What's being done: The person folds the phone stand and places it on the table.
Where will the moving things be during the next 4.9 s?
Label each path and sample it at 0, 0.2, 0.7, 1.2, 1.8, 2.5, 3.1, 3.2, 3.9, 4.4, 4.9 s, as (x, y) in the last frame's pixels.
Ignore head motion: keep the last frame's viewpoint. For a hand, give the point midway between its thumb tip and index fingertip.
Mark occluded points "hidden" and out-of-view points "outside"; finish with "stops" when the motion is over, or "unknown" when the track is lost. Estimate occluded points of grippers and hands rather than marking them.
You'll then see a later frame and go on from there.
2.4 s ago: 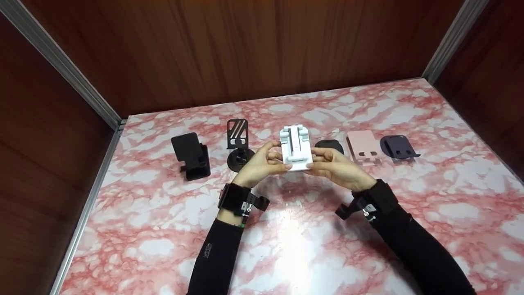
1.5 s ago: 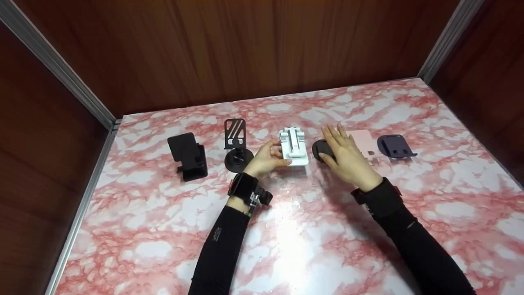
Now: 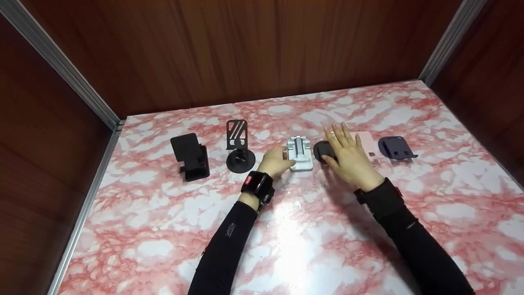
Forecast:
dark slotted metal phone stand with round base: (239, 147) (239, 147) (239, 147) (239, 147) (239, 147) (239, 147) (244, 147) (248, 146) (276, 146) (289, 150) (291, 150)
left hand: (297, 157) (297, 150) (293, 139) (264, 134) (247, 129) (235, 127) (243, 132) (246, 131) (274, 135) (287, 138) (291, 139)

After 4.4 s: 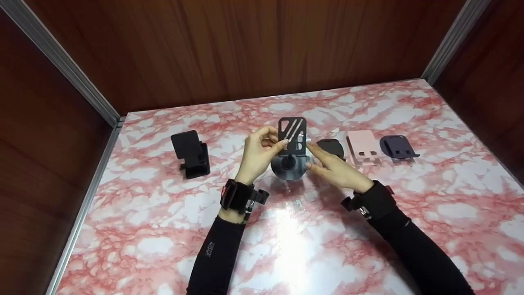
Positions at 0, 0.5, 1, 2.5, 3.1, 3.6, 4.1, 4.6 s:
dark slotted metal phone stand with round base: (292, 148) (293, 149) (294, 148) (299, 149) (301, 148) stops
left hand: (289, 136) (293, 137) (293, 137) (292, 144) (294, 147) stops
right hand: (310, 151) (308, 155) (308, 156) (309, 155) (315, 148) (317, 143) stops

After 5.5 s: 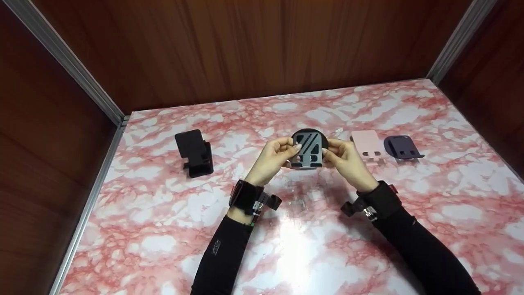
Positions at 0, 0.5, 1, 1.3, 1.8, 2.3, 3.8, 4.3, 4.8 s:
dark slotted metal phone stand with round base: (308, 149) (308, 149) (307, 151) (306, 150) (308, 150) (307, 151) (307, 152) (307, 151) (296, 146)
left hand: (303, 147) (304, 148) (303, 148) (300, 140) (306, 145) (306, 145) (306, 146) (306, 145) (296, 139)

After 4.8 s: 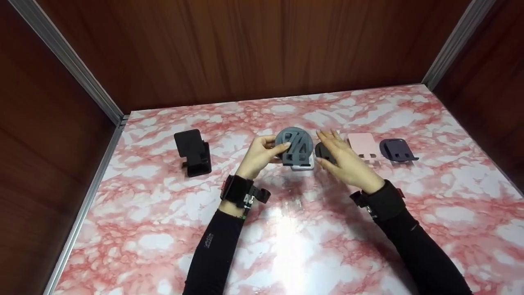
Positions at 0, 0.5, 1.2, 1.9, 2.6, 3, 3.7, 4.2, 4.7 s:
dark slotted metal phone stand with round base: (294, 147) (273, 145) (275, 155) stops
left hand: (293, 140) (274, 141) (274, 149) (265, 152) (267, 154) (268, 136) unknown

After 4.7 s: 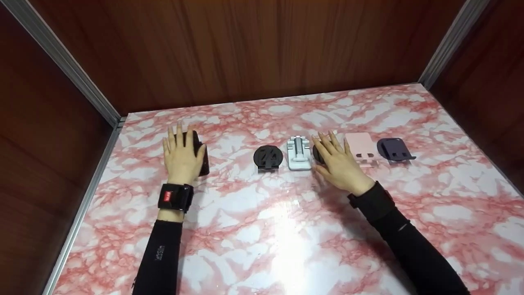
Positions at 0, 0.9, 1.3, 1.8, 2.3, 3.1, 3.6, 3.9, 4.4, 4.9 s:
black folding phone stand with rectangular base: (196, 153) (191, 153) (197, 152) (221, 146) (261, 145) (288, 151) stops
left hand: (202, 132) (187, 143) (194, 143) (218, 134) (257, 133) (283, 141) (281, 141) (280, 142) (282, 139) (284, 137)

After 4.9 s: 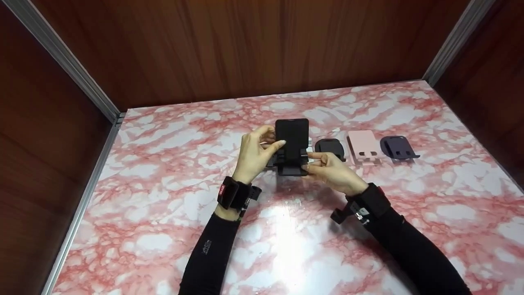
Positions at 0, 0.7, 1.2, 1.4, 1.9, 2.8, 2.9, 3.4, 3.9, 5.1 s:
right hand: (308, 158) (306, 160) (303, 161) (304, 161) (305, 160) (308, 152) (308, 152) (311, 148) (313, 149) (318, 149)

